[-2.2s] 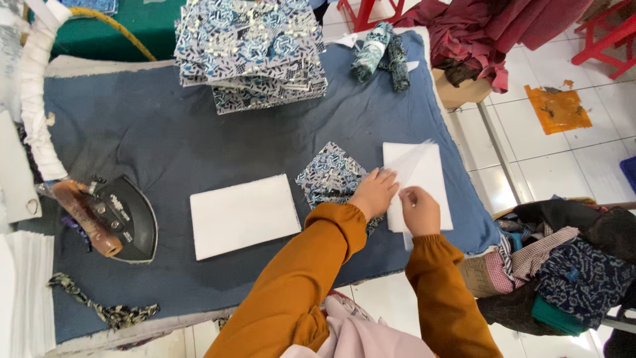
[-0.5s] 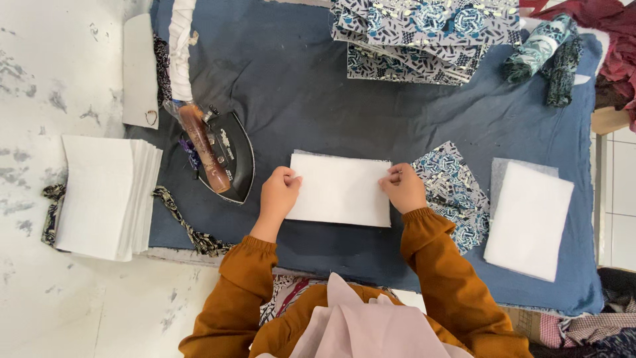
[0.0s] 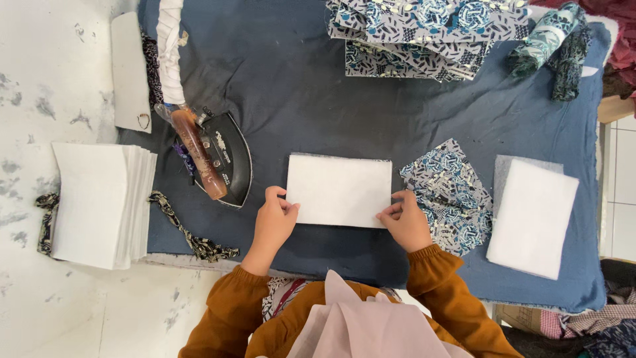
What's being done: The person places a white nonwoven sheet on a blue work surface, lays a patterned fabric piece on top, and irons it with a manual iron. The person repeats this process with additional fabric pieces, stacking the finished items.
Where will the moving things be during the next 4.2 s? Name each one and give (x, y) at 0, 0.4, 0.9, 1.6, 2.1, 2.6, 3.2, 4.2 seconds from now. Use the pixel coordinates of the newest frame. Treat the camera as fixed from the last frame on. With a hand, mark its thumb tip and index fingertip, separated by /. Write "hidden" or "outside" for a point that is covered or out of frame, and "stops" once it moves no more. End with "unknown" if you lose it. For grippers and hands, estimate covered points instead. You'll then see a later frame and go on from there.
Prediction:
blue-grey patterned fabric piece: (447, 199) (447, 199) (448, 202) (431, 246) (411, 279) (354, 237) (339, 188) (338, 189)
left hand: (298, 205)/(283, 192) (296, 210)/(279, 194) (310, 224)/(304, 216) (397, 257)/(402, 248) (370, 305)/(375, 262) (289, 220)/(289, 215) (295, 170)/(289, 170) (297, 196)/(281, 173)
right hand: (380, 215)/(395, 196) (388, 213)/(405, 199) (416, 220)/(422, 221) (401, 271)/(412, 267) (428, 265)/(422, 263) (404, 234)/(401, 224) (381, 184)/(390, 182) (377, 197)/(391, 193)

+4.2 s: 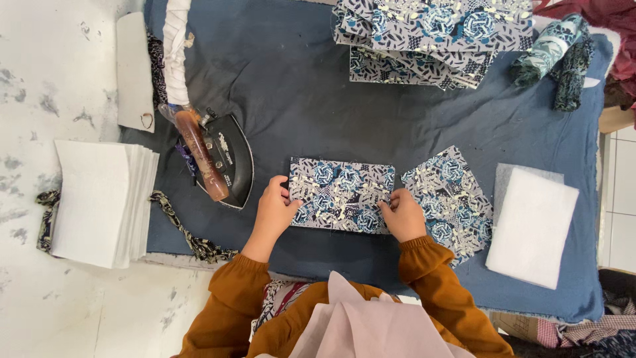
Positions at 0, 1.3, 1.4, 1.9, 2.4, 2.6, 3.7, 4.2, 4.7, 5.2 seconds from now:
blue-grey patterned fabric piece: (342, 195) (340, 171) (340, 171) (340, 171) hidden hidden hidden hidden hidden hidden
white nonwoven sheet: (91, 203) (291, 227) (328, 241) (331, 218) (345, 197) (345, 195) stops
thin translucent adhesive sheet: (533, 227) (533, 227) (533, 227) (533, 227) (533, 227) (533, 227) (508, 207) (513, 205) (575, 265) (581, 309)
left hand: (301, 201)/(285, 178) (250, 258)/(268, 245) (290, 265)/(312, 254) (287, 206)/(275, 184) (304, 183)/(295, 164) (304, 183)/(294, 163) (332, 223)/(330, 210) (490, 248)/(518, 239) (477, 220)/(486, 206) (503, 308)/(548, 286)
right hand: (380, 203)/(394, 200) (414, 227)/(367, 223) (390, 230)/(368, 218) (373, 227)/(385, 211) (385, 203)/(401, 193) (383, 202)/(401, 194) (489, 222)/(491, 228) (497, 228)/(490, 227) (606, 287)/(603, 294) (523, 305)/(527, 304)

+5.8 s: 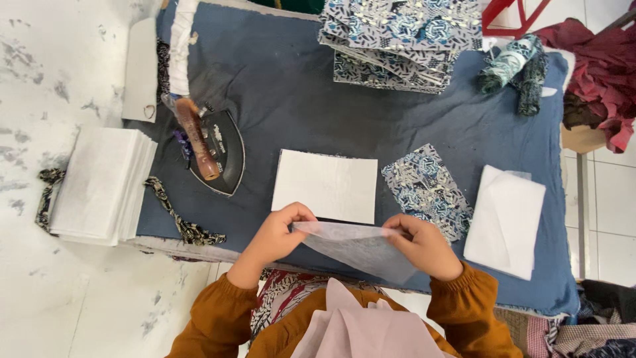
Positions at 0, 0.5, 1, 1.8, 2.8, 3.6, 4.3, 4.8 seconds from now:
thin translucent adhesive sheet: (356, 247) (325, 186) (326, 184) (326, 188) (325, 187) (325, 187) (325, 187) hidden
blue-grey patterned fabric piece: (427, 193) (427, 193) (427, 193) (427, 193) (426, 190) (406, 254) (361, 243) (321, 186)
left hand: (310, 228)/(312, 224) (285, 174)/(284, 174) (283, 180)/(285, 169) (288, 190)/(281, 172) (278, 191)/(275, 175) (384, 233)/(386, 245) (321, 236)/(319, 233) (288, 167)/(283, 161)
right hand: (385, 233)/(385, 233) (369, 169)/(372, 173) (368, 188)/(372, 179) (361, 209)/(370, 185) (402, 210)/(410, 199) (388, 294)/(389, 280) (400, 257)/(398, 242) (363, 198)/(368, 188)

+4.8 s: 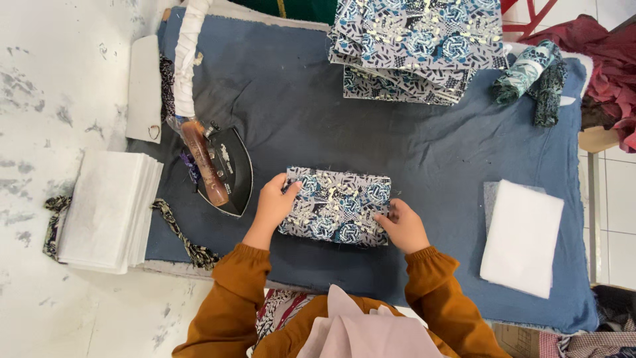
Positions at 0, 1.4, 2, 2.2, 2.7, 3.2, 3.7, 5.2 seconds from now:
left hand: (300, 184)/(294, 177) (301, 204)/(290, 182) (336, 206)/(325, 176) (335, 204)/(313, 173) (314, 198)/(298, 173) (308, 210)/(287, 188) (309, 241)/(317, 220) (303, 237)/(309, 227)
right hand: (376, 216)/(382, 205) (375, 209)/(388, 189) (349, 236)/(353, 197) (359, 225)/(360, 201) (377, 209)/(390, 194) (384, 206)/(397, 204) (373, 246)/(370, 233) (372, 234)/(367, 194)

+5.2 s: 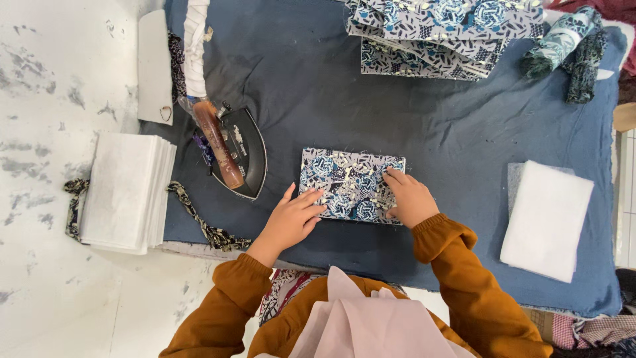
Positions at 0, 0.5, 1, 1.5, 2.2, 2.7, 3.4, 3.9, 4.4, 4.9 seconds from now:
black iron with wooden handle: (232, 149) (232, 150) (302, 165) (318, 181) (283, 208) (260, 215) (278, 155) (355, 172) (347, 171) (360, 180)
left hand: (318, 220)/(325, 209) (227, 159)/(235, 155) (313, 166)/(302, 142) (328, 202)/(335, 191) (294, 226)/(296, 223) (265, 241)/(272, 213) (297, 158)/(287, 131) (378, 184)/(380, 158) (370, 178)/(372, 155) (380, 208)/(383, 176)
right hand: (389, 216)/(385, 175) (387, 217)/(384, 175) (392, 218)/(388, 178) (394, 222)/(393, 174) (396, 219)/(391, 179) (393, 219)/(389, 178) (399, 217)/(396, 178) (480, 238)/(500, 230) (389, 239)/(389, 222) (496, 193)/(496, 190)

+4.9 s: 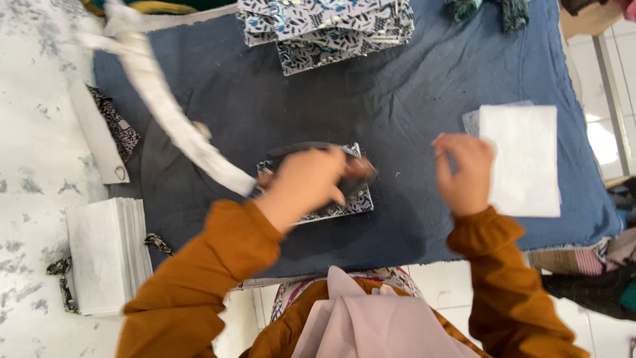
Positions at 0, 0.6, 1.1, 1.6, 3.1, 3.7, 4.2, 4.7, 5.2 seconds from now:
black iron with wooden handle: (318, 176) (346, 204) (322, 238) (334, 152) (193, 168) (193, 168) (189, 168) (182, 162) (235, 163)
blue-grey patterned fabric piece: (328, 204) (328, 204) (328, 204) (328, 204) (303, 189) (300, 193) (267, 182) outside outside
left hand: (337, 199)/(330, 167) (368, 218)/(371, 206) (345, 258)/(346, 240) (356, 149)/(354, 132) (209, 177)/(183, 147) (210, 178)/(183, 149) (204, 176)/(182, 150) (206, 169)/(185, 150) (253, 153)/(226, 135)
right hand: (441, 150)/(438, 147) (370, 135)/(369, 127) (367, 148)/(367, 124) (525, 186)/(542, 179) (356, 168)/(370, 149) (350, 166)/(354, 155) (355, 146)/(360, 136) (387, 9)/outside (401, 162)/(394, 152)

